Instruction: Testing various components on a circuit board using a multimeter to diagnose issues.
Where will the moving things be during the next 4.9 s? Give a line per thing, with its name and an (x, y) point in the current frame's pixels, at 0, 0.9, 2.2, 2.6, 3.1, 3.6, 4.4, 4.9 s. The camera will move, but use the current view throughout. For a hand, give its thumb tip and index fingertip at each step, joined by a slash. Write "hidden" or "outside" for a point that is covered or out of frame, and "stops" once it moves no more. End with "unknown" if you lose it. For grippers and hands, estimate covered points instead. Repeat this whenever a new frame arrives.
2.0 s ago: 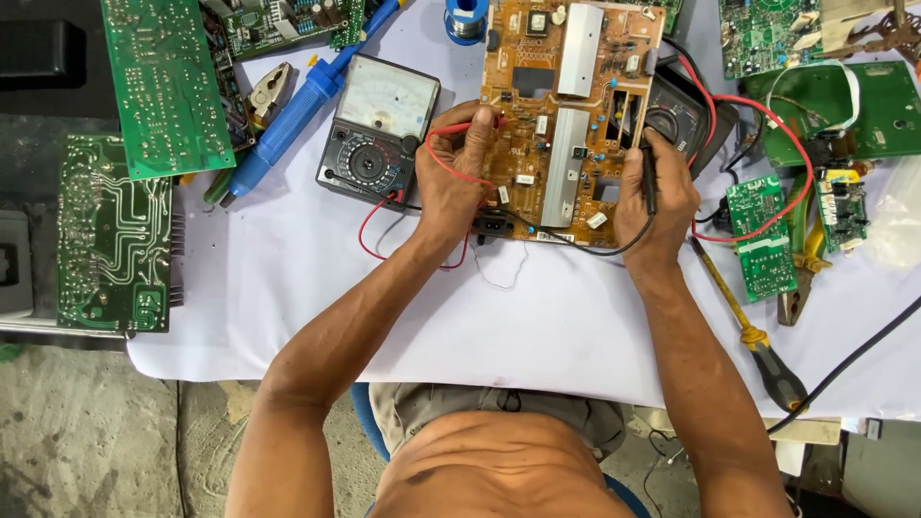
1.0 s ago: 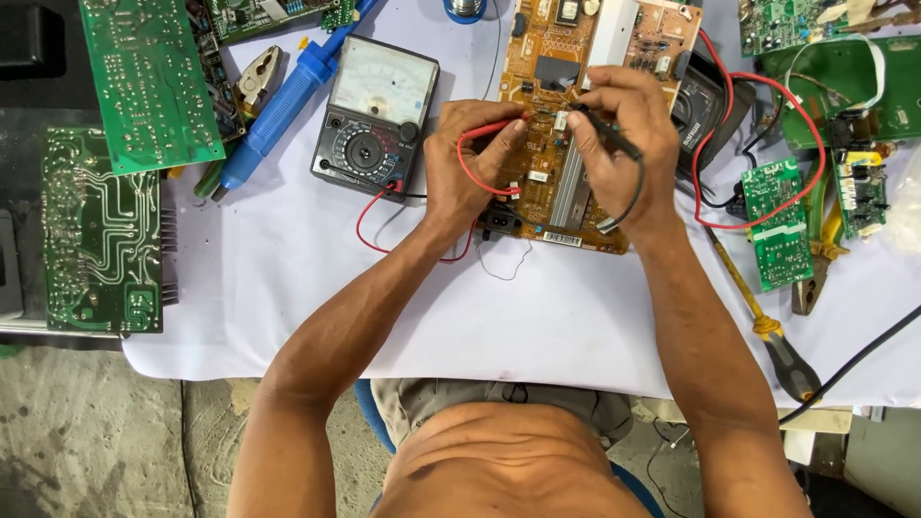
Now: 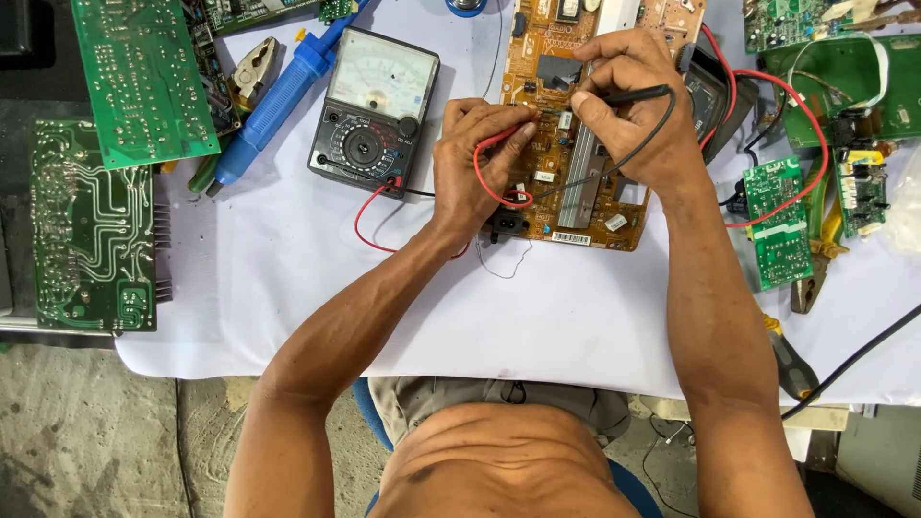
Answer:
orange circuit board with silver heatsinks: (591, 114) (593, 111) (600, 114) stops
red multimeter probe: (499, 137) (501, 134) (499, 131) (494, 124) (480, 110) (482, 110) (475, 105) (470, 106)
black multimeter probe: (630, 95) (629, 131) (634, 133) (640, 130) (605, 135) (582, 158) (578, 148) (579, 146)
left hand: (533, 130)/(534, 111) (538, 135)/(538, 122) (534, 134)/(535, 131) (530, 130)/(531, 131) (516, 115)/(512, 116) (515, 116)/(512, 120) (512, 105)/(512, 105) (507, 102)/(507, 98)
right hand: (581, 93)/(589, 105) (584, 125)/(583, 120) (587, 136)/(589, 140) (588, 139)/(590, 142) (558, 140)/(561, 125) (537, 153)/(538, 142) (545, 135)/(549, 113) (547, 133)/(545, 116)

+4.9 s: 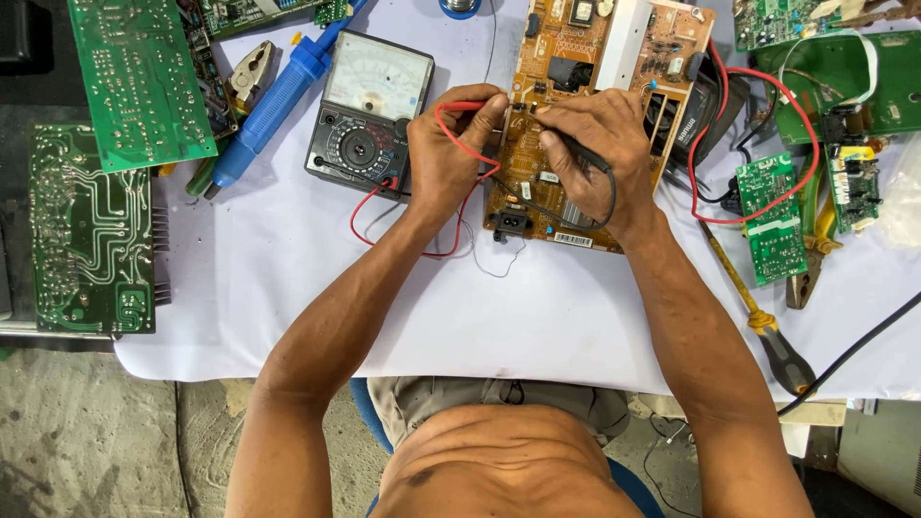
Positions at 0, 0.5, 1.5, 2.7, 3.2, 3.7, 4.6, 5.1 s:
red multimeter probe: (466, 107) (478, 107) (487, 113) (477, 112) (479, 116) (484, 117) (492, 113) (512, 125)
black multimeter probe: (574, 145) (582, 129) (595, 136) (606, 107) (608, 114) (613, 118) (625, 130) (627, 138)
left hand: (503, 102)/(503, 99) (514, 105)/(513, 92) (525, 106)/(525, 92) (516, 108)/(517, 96) (516, 109)/(519, 96) (521, 111)/(523, 97) (534, 114)/(532, 106) (543, 125)/(543, 116)
right hand: (543, 132)/(540, 116) (551, 111)/(558, 92) (558, 117)/(560, 108) (562, 97)/(561, 88) (563, 101)/(562, 94) (567, 105)/(567, 97) (575, 116)/(578, 116) (577, 131)/(578, 122)

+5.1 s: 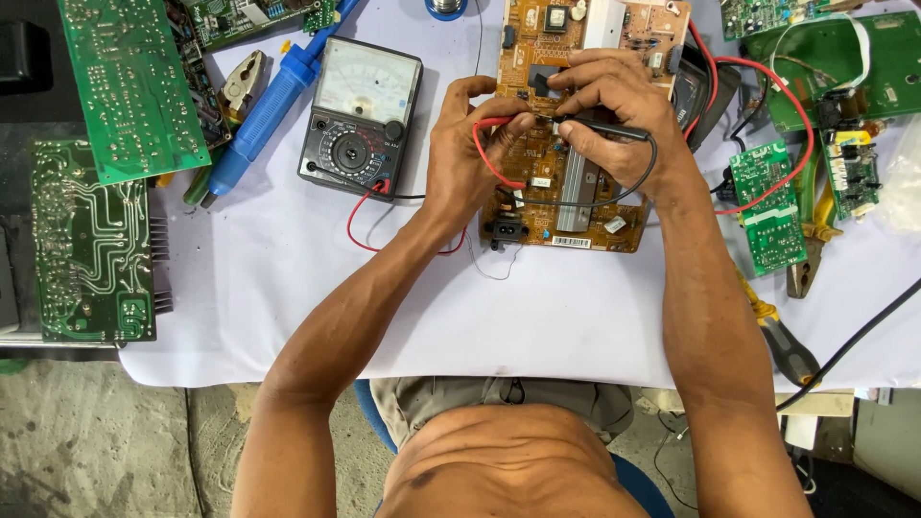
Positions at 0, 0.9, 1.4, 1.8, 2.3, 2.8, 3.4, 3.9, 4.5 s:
orange circuit board with silver heatsinks: (581, 118) (583, 120) (583, 120) (592, 125) (591, 120) (594, 117) (596, 119) (595, 125) (601, 133)
red multimeter probe: (498, 122) (497, 124) (487, 127) (499, 136) (494, 134) (492, 134) (505, 147) (508, 153) (513, 175)
black multimeter probe: (613, 129) (616, 128) (630, 133) (602, 152) (607, 150) (617, 152) (615, 143) (615, 133) (611, 126)
left hand: (528, 120)/(529, 112) (527, 120)/(528, 113) (527, 127)/(527, 121) (533, 137)/(534, 129) (529, 134)/(530, 130) (529, 139)/(529, 131) (540, 153)/(542, 143) (546, 159)/(549, 146) (548, 178)/(559, 160)
right hand: (563, 125)/(563, 116) (564, 118)/(567, 114) (575, 127)/(577, 124) (562, 146)/(565, 134) (563, 149)/(566, 137) (569, 158)/(571, 145) (563, 150)/(564, 137) (576, 149)/(585, 142) (574, 141)/(585, 144)

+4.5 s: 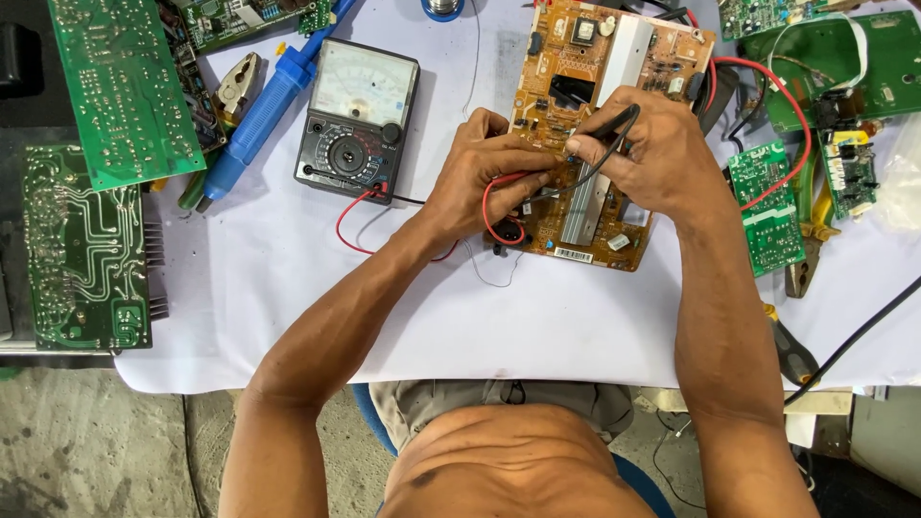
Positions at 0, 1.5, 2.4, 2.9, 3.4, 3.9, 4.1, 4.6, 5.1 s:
red multimeter probe: (512, 177) (500, 162) (510, 169) (505, 171) (498, 162) (509, 169) (495, 155) stops
black multimeter probe: (610, 127) (632, 132) (611, 188) (614, 200) (627, 196) (614, 185) (625, 184) (605, 192) (614, 189)
left hand: (547, 179)/(558, 161) (542, 161)/(550, 155) (547, 175)/(555, 165) (547, 181)/(551, 179) (546, 171)/(550, 167) (548, 174)/(553, 167) (538, 159)/(545, 152) (543, 156)/(552, 143) (538, 151)/(549, 142)
right hand: (573, 142)/(584, 145) (577, 135)/(578, 132) (573, 175)/(576, 174) (570, 195)/(574, 194) (580, 186)/(578, 182) (576, 169)/(573, 166) (580, 166)/(576, 160) (571, 173)/(571, 165) (572, 172)/(571, 160)

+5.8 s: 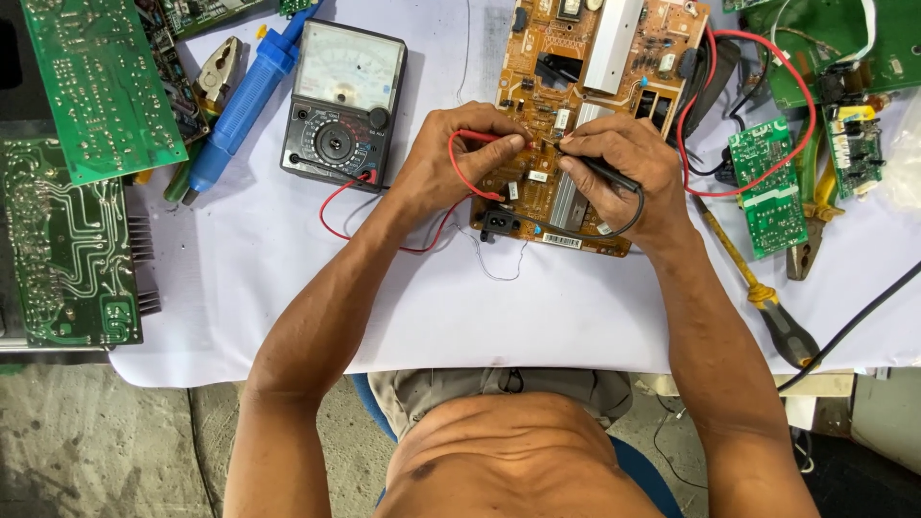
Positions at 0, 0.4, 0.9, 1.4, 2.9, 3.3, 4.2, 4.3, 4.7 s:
black multimeter probe: (607, 171) (603, 174) (599, 169) (584, 171) (573, 174) (545, 196) (558, 184) stops
left hand: (524, 139)/(530, 133) (530, 146)/(538, 143) (521, 130)/(529, 119) (516, 133)/(527, 126) (525, 129)/(534, 114) (534, 133)/(544, 118) stops
right hand: (562, 157)/(562, 149) (560, 155)/(561, 151) (562, 152)/(563, 140) (556, 149)/(561, 136) (550, 147)/(558, 139) stops

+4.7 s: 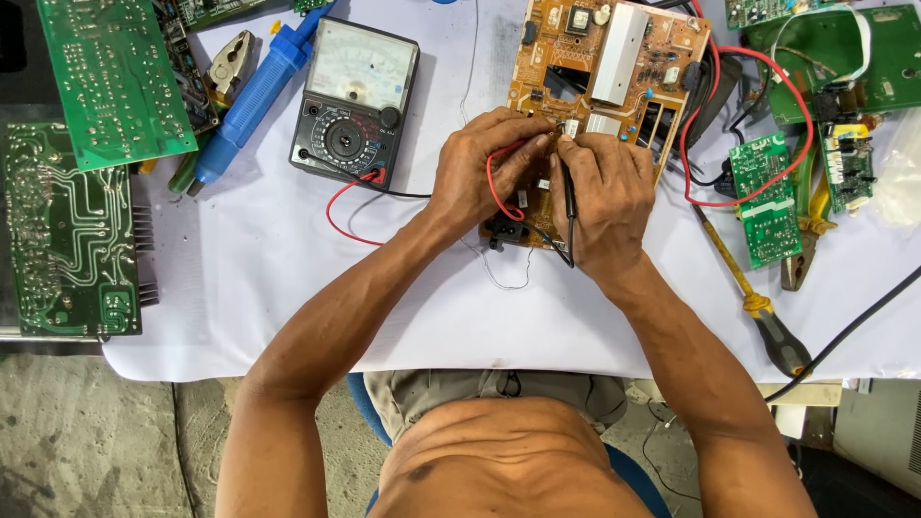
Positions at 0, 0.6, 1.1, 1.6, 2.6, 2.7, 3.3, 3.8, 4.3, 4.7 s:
red multimeter probe: (508, 148) (497, 147) (503, 147) (491, 140) (501, 142) (499, 141) (475, 124) (481, 125) stops
black multimeter probe: (568, 189) (575, 194) (558, 211) (613, 160) (604, 146) (607, 146) (602, 105) (601, 115) stops
left hand: (546, 138)/(556, 123) (534, 132)/(544, 120) (533, 134)/(544, 119) (525, 124)/(535, 111) (535, 128)/(542, 114) (535, 127)/(542, 115) (514, 108)/(521, 100) (519, 114)/(523, 109) stops
right hand: (558, 148)/(561, 147) (555, 156)/(561, 148) (552, 153)/(550, 148) (581, 136)/(585, 129) (577, 126)/(574, 117) (578, 126)/(575, 117) (563, 102)/(559, 89) (563, 111)/(564, 99) stops

